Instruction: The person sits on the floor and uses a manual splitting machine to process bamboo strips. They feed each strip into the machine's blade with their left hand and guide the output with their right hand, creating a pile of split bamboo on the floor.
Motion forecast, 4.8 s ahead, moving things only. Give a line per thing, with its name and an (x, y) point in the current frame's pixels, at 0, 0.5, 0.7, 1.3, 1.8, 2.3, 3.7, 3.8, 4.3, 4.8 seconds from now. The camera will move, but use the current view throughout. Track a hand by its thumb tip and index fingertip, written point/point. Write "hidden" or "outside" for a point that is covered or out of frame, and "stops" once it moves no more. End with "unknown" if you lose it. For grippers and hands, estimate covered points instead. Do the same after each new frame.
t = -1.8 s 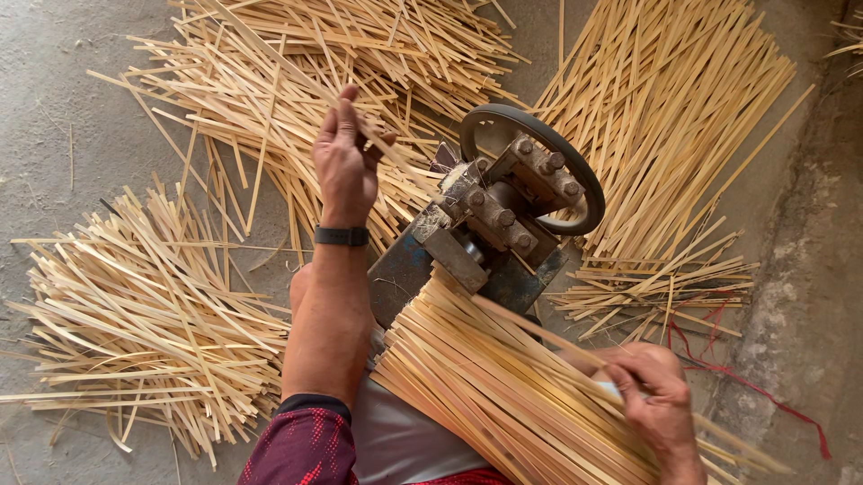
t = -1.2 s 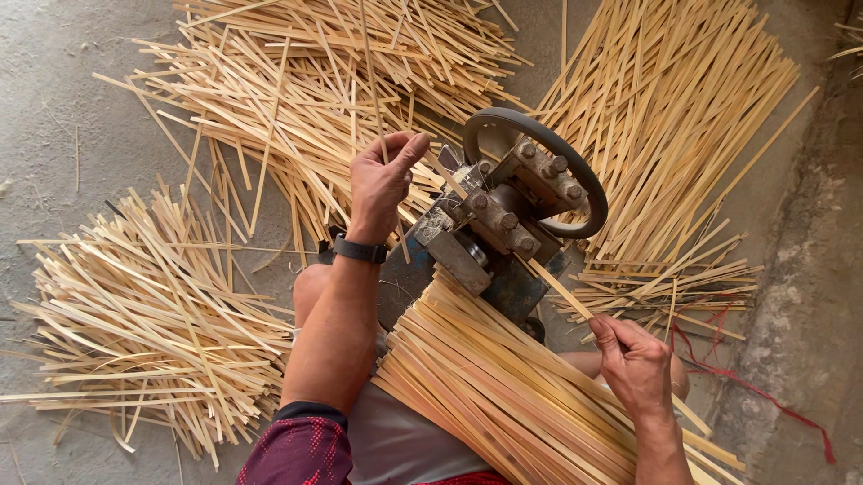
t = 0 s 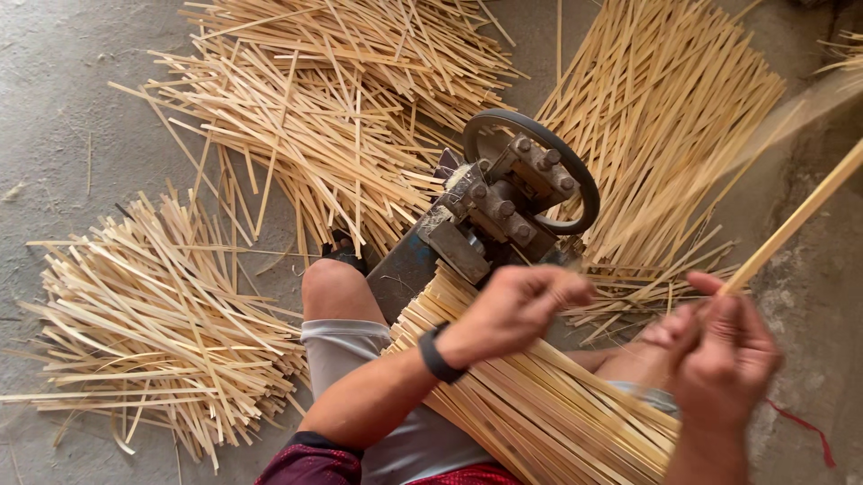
thin bamboo strip: (796, 218) (348, 119) (378, 128) (397, 123) (347, 128) (696, 254) hidden hidden hidden hidden
thin bamboo strip: hidden (660, 373) (636, 361) hidden hidden hidden hidden hidden hidden hidden
pale bamboo strip: hidden hidden hidden hidden hidden hidden (341, 116) (327, 103) (320, 112) (330, 112)
left hand: (585, 282)/(599, 291) (378, 128)/(396, 139) (405, 140)/(415, 147) (411, 129)/(432, 134) (339, 119)/(391, 126) (402, 274)/(439, 270) (409, 140)/(414, 140) (401, 138)/(414, 144) (350, 133)/(371, 138) (346, 125)/(367, 133)
right hand: (717, 299)/(691, 285) (675, 380)/(672, 379) (634, 356)/(632, 353) (554, 381)/(563, 363) (555, 344)/(563, 316) (562, 275)/(550, 272) (597, 323)/(588, 325) (599, 338)/(592, 341) (521, 293)/(520, 292) (552, 281)/(549, 283)

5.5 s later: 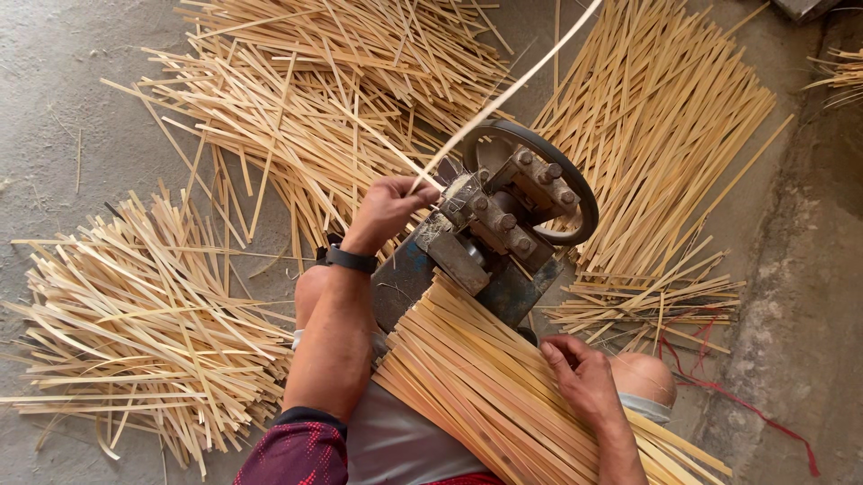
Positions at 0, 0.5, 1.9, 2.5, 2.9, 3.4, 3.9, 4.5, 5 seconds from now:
pale bamboo strip: (506, 94) (233, 135) hidden hidden hidden hidden hidden hidden hidden
thin bamboo strip: hidden hidden (382, 104) (348, 125) (328, 104) (358, 117) hidden hidden hidden
thin bamboo strip: hidden hidden hidden (613, 353) (615, 351) (390, 118) (363, 126) (308, 113) (368, 116)
thin bamboo strip: hidden hidden hidden hidden hidden hidden hidden (624, 370) (567, 308)
left hand: (435, 194)/(437, 196) (249, 147)/(276, 138) (410, 139)/(413, 126) (338, 122)/(358, 116) (384, 134)/(390, 137) (416, 145)/(419, 130) (353, 128)/(372, 120) (350, 126)/(319, 129) (418, 144)/(421, 142)
right hand: (544, 348)/(543, 343) (551, 369)/(553, 361) (552, 359)/(551, 347) (620, 360)/(621, 351) (572, 315)/(575, 309) (553, 377)/(554, 364) (563, 382)/(564, 372) (629, 373)/(632, 363) (582, 321)/(584, 315)

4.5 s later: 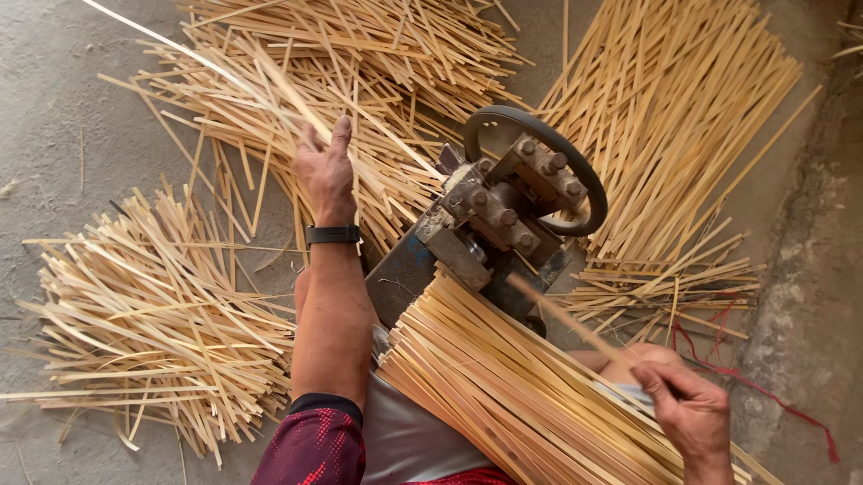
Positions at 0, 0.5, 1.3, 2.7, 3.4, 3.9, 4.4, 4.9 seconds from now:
thin bamboo strip: (303, 108) (362, 109) hidden hidden hidden hidden hidden hidden
thin bamboo strip: (634, 366) (574, 303) (339, 120) hidden hidden hidden hidden hidden
thin bamboo strip: hidden hidden hidden hidden (613, 370) (624, 346) (379, 106) (342, 103)
left hand: (346, 119)/(315, 123) (414, 137)/(419, 134) (325, 115)/(337, 102) (333, 115)/(350, 99) (345, 116)/(333, 114) (414, 140)/(420, 142) (418, 140)/(425, 130) (346, 120)/(354, 104)
right hand: (639, 369)/(643, 359) (590, 316)/(592, 310) (596, 376)/(594, 365) (583, 365)/(587, 349) (604, 370)/(604, 365) (621, 343)/(624, 338) (580, 333)/(580, 320) (611, 372)/(611, 362)

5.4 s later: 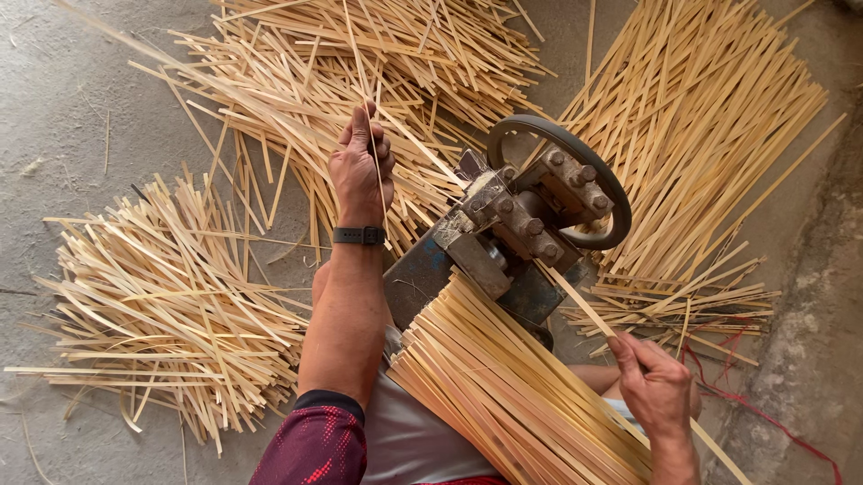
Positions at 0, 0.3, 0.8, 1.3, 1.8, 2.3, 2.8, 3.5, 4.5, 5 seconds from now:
thin bamboo strip: (634, 357) (565, 286) (357, 89) (366, 106) (372, 101) hidden hidden hidden hidden hidden
thin bamboo strip: hidden hidden hidden (648, 384) (613, 335) (404, 109) (379, 142) (374, 95) hidden hidden
thin bamboo strip: hidden hidden hidden hidden hidden hidden hidden (614, 340) (395, 107) (726, 355)
left hand: (355, 114)/(372, 107) (391, 123)/(387, 115) (378, 114)/(395, 104) (368, 111)/(372, 110) (426, 131)/(428, 129) (424, 129)/(432, 115) (360, 110)/(383, 103) (434, 136)/(438, 134) (388, 111)/(416, 103) (572, 329)/(580, 320)
right hand: (612, 341)/(617, 334) (603, 332)/(606, 318) (568, 389)/(571, 377) (638, 380)/(637, 366) (605, 341)/(614, 320) (576, 384)/(580, 364) (591, 390)/(593, 383) (614, 341)/(618, 327) (603, 377)/(611, 359) (616, 350)/(618, 327)

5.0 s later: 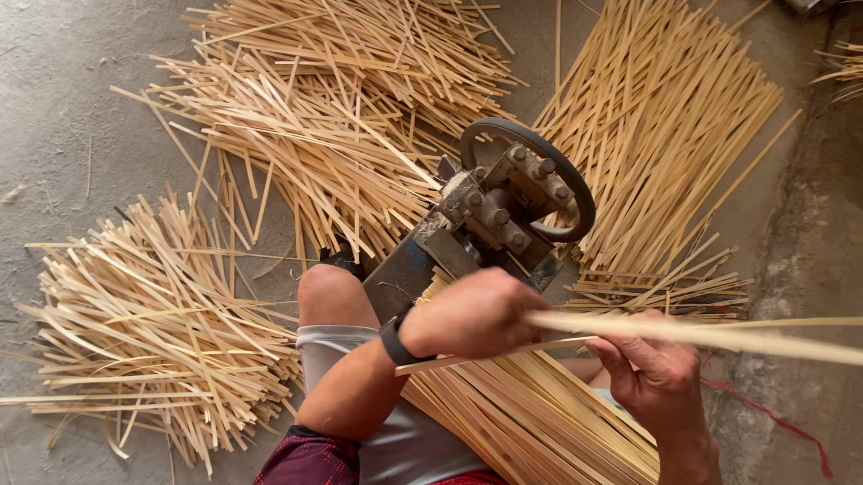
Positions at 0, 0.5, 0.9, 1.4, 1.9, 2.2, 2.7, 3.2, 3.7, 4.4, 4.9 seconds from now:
thin bamboo strip: (634, 337) (640, 368) (535, 273) (316, 98) (351, 105) (369, 116) hidden hidden hidden hidden hidden
thin bamboo strip: hidden hidden hidden hidden (638, 370) (559, 292) (377, 117) (698, 222) (305, 124) (368, 124) hidden
thin bamboo strip: hidden hidden hidden hidden hidden hidden hidden hidden (621, 332) (413, 151) (327, 113)
left hand: (546, 320)/(554, 312) (397, 138)/(407, 137) (429, 148)/(439, 150) (359, 123)/(380, 120) (398, 132)/(403, 151) (424, 148)/(424, 147) (362, 91)/(379, 95) (612, 319)/(600, 336) (357, 117)/(386, 129) (420, 146)/(433, 144) (324, 115)/(352, 117)
right hand: (591, 340)/(592, 318) (593, 323)/(594, 321) (580, 329)/(584, 322) (585, 377)/(582, 375) (627, 355)/(627, 351) (603, 329)/(605, 321) (579, 339)/(580, 332) (654, 257)/(642, 243) (689, 389)/(681, 398) (576, 361)/(573, 355) (604, 383)/(602, 375)

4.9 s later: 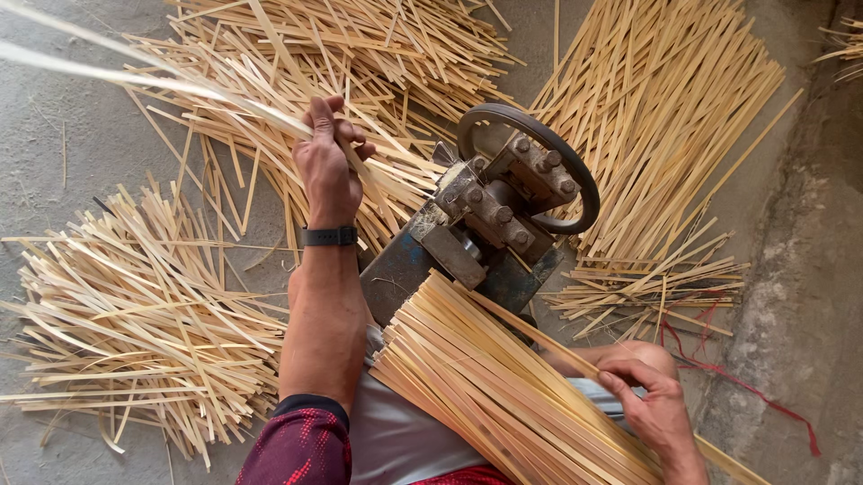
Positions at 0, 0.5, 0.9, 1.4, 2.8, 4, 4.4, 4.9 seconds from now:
thin bamboo strip: (607, 377) (642, 364) (555, 288) (392, 109) (360, 110) hidden hidden hidden
thin bamboo strip: hidden hidden hidden hidden hidden (629, 355) (552, 279) (348, 100)
left hand: (314, 104)/(344, 105) (390, 123)/(399, 139) (416, 138)/(420, 141) (373, 69)/(396, 61) (394, 132)/(404, 139) (378, 121)/(385, 128) (416, 137)/(418, 129) (355, 108)/(367, 105)
right hand: (604, 378)/(602, 369) (622, 340)/(623, 331) (598, 328)/(600, 320) (585, 332)/(587, 316) (654, 374)/(654, 387) (599, 336)/(603, 319) (585, 345)/(595, 319) (567, 382)/(565, 377)

